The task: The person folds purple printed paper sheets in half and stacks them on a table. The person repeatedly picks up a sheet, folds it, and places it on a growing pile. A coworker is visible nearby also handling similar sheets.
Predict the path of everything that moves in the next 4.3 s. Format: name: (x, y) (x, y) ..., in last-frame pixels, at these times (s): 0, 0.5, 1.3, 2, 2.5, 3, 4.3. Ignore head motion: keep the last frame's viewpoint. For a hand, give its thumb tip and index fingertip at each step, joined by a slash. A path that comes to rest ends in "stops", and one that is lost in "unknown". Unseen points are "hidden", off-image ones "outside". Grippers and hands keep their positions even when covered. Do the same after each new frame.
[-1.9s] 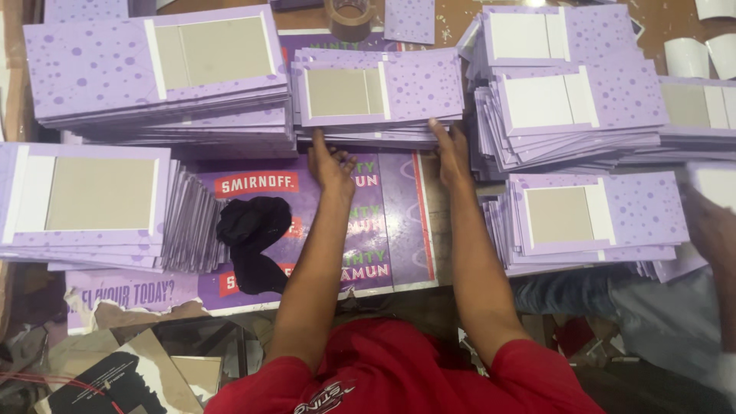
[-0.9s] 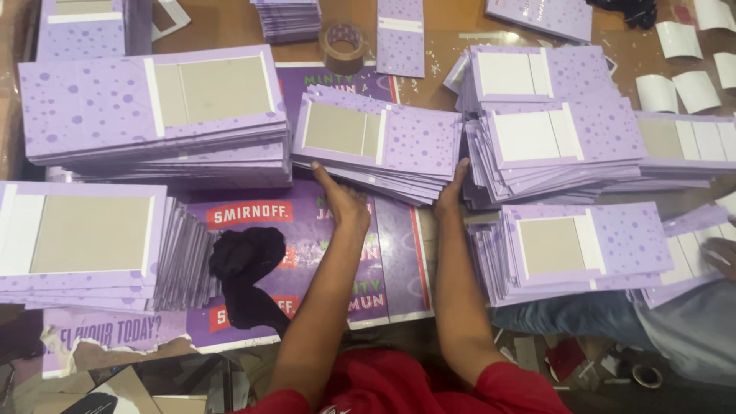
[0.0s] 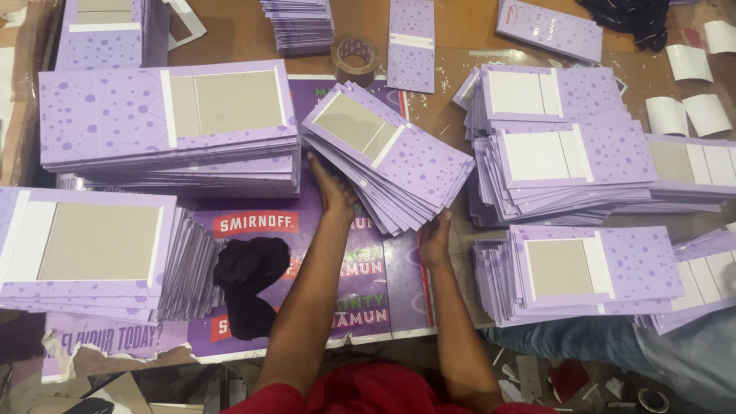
stack of purple printed sheets: (385, 154) (381, 156) (377, 289) (345, 304) (334, 264) (340, 270) (322, 268)
left hand: (311, 156)/(346, 169) (368, 152)/(368, 152) (321, 284)/(352, 277) (331, 313)/(318, 258) (359, 284)/(290, 230) (363, 274)/(302, 226) (365, 277)/(312, 216)
right hand: (451, 213)/(432, 192) (438, 207)/(438, 191) (463, 315)/(437, 290) (411, 311)/(375, 263) (365, 258)/(350, 254) (363, 260)/(368, 237) (360, 267)/(355, 241)

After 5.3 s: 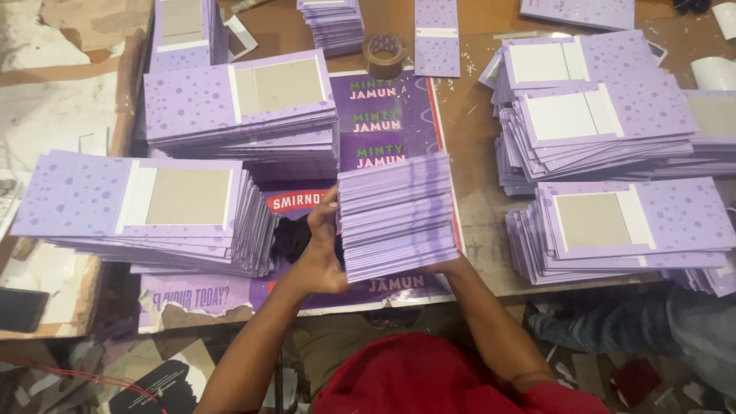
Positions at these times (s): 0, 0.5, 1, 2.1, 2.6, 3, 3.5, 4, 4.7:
stack of purple printed sheets: (397, 216) (387, 203) (397, 205) (372, 212) (361, 203) (364, 202) (368, 206) (354, 215) (356, 214)
left hand: (371, 269)/(332, 201) (372, 250)/(341, 185) (385, 254)/(340, 185) (350, 232)/(323, 221) (386, 270)/(343, 217) (381, 274)/(346, 220) (381, 276)/(328, 226) (384, 225)/(321, 188) (379, 233)/(350, 172)
right hand: (385, 244)/(385, 203) (394, 243)/(389, 220) (408, 240)/(394, 215) (377, 231)/(388, 210) (369, 218)/(388, 207) (344, 234)/(337, 194) (344, 209)/(336, 167) (368, 181)/(362, 165) (387, 231)/(397, 214)

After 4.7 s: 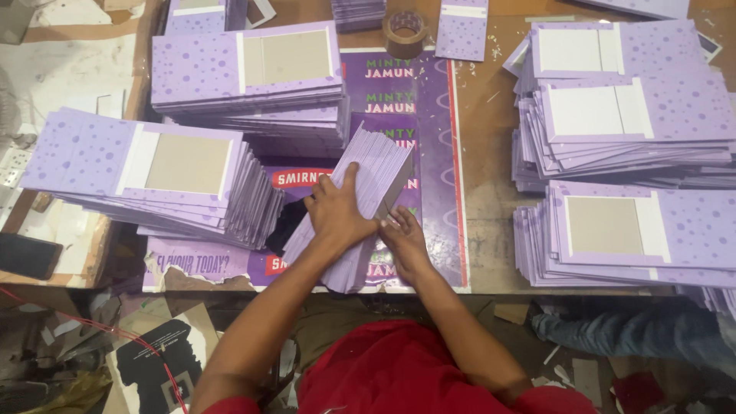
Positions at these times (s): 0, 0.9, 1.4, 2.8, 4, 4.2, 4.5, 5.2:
stack of purple printed sheets: (354, 205) (413, 148) (396, 171) (388, 195) (379, 186) (382, 184) (372, 193) (372, 217)
left hand: (374, 225)/(350, 161) (372, 214)/(345, 118) (374, 221)/(354, 149) (402, 229)/(340, 181) (398, 246)/(347, 199) (401, 246)/(350, 202) (400, 231)/(343, 195) (397, 228)/(363, 170)
right hand: (385, 224)/(397, 208) (402, 215)/(402, 181) (393, 218)/(394, 190) (413, 211)/(405, 200) (341, 185)/(348, 151) (343, 185)/(352, 152) (348, 181)/(349, 158) (409, 224)/(407, 215)

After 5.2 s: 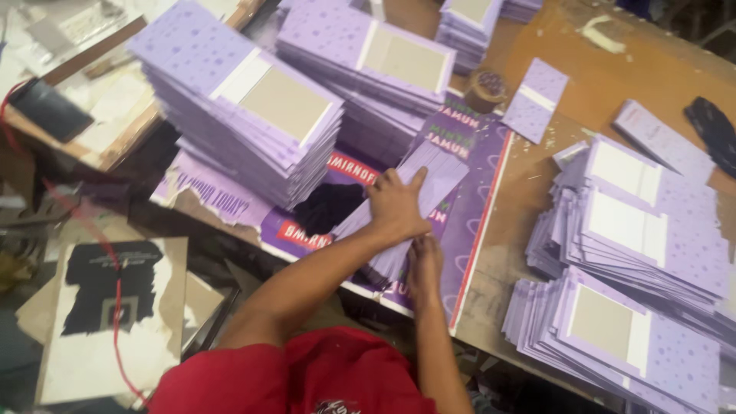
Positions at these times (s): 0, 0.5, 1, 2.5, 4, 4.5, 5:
stack of purple printed sheets: (403, 209) (475, 203) (455, 194) (435, 225) (431, 178) (421, 181) (458, 196)
left hand: (428, 226)/(422, 162) (455, 240)/(463, 146) (415, 226)/(425, 145) (392, 241)/(401, 182) (391, 236)/(392, 216) (392, 238)/(402, 221) (428, 240)/(435, 166)
right hand: (428, 232)/(427, 224) (469, 240)/(471, 207) (431, 242)/(438, 220) (448, 223)/(440, 211) (436, 237)/(486, 186) (440, 242)/(493, 192) (450, 241)/(453, 203)

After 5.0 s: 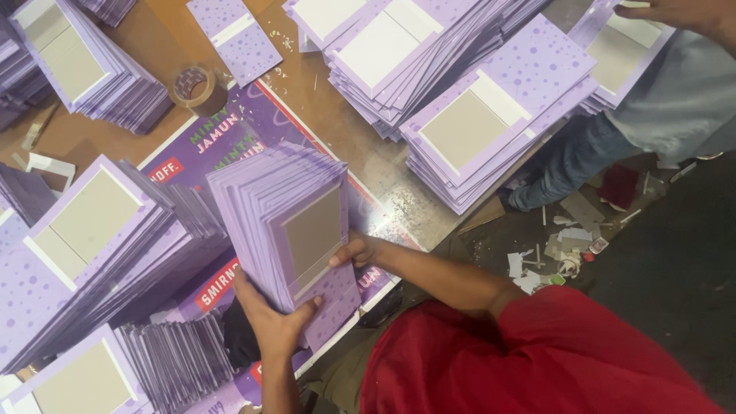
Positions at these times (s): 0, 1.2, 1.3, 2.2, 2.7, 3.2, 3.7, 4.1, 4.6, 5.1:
stack of purple printed sheets: (290, 239) (303, 240) (302, 241) (297, 250) (266, 271) (261, 272) stops
left hand: (317, 300)/(243, 261) (325, 270)/(252, 256) (327, 269)/(251, 260) (318, 275)/(248, 278) (305, 279)/(221, 295) (300, 276)/(216, 291) (294, 277)/(214, 289) stops
right hand: (335, 262)/(301, 236) (334, 239)/(309, 240) (334, 238)/(308, 240) (319, 242)/(302, 244) (278, 260)/(285, 220) (217, 272)/(215, 222) (214, 270)/(209, 223) stops

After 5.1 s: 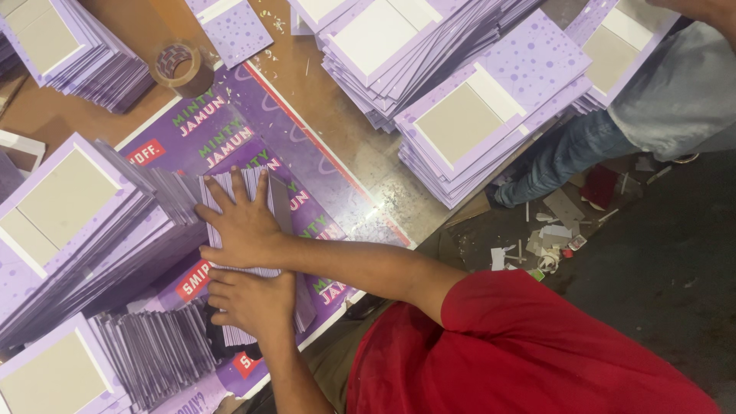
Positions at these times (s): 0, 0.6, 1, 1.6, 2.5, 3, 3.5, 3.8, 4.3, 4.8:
stack of purple printed sheets: (253, 254) (253, 253) (254, 252) (254, 254) (257, 261) (258, 253) (301, 260) (286, 230) (288, 232) (307, 241)
left hand: (291, 259)/(209, 273) (290, 259)/(208, 273) (292, 258)/(208, 272) (291, 259)/(208, 273) (294, 266)/(208, 276) (290, 269)/(213, 271) (305, 296)/(255, 265) (309, 303)/(268, 261) (324, 282)/(317, 264) (328, 305)/(267, 258)
right hand: (207, 254)/(200, 205) (208, 254)/(201, 206) (207, 254)/(201, 205) (207, 253)/(200, 205) (230, 229)/(229, 200) (301, 251)/(304, 250) (327, 254)/(299, 244) (341, 278)/(305, 206) (338, 267)/(305, 192) (355, 278)/(322, 245)

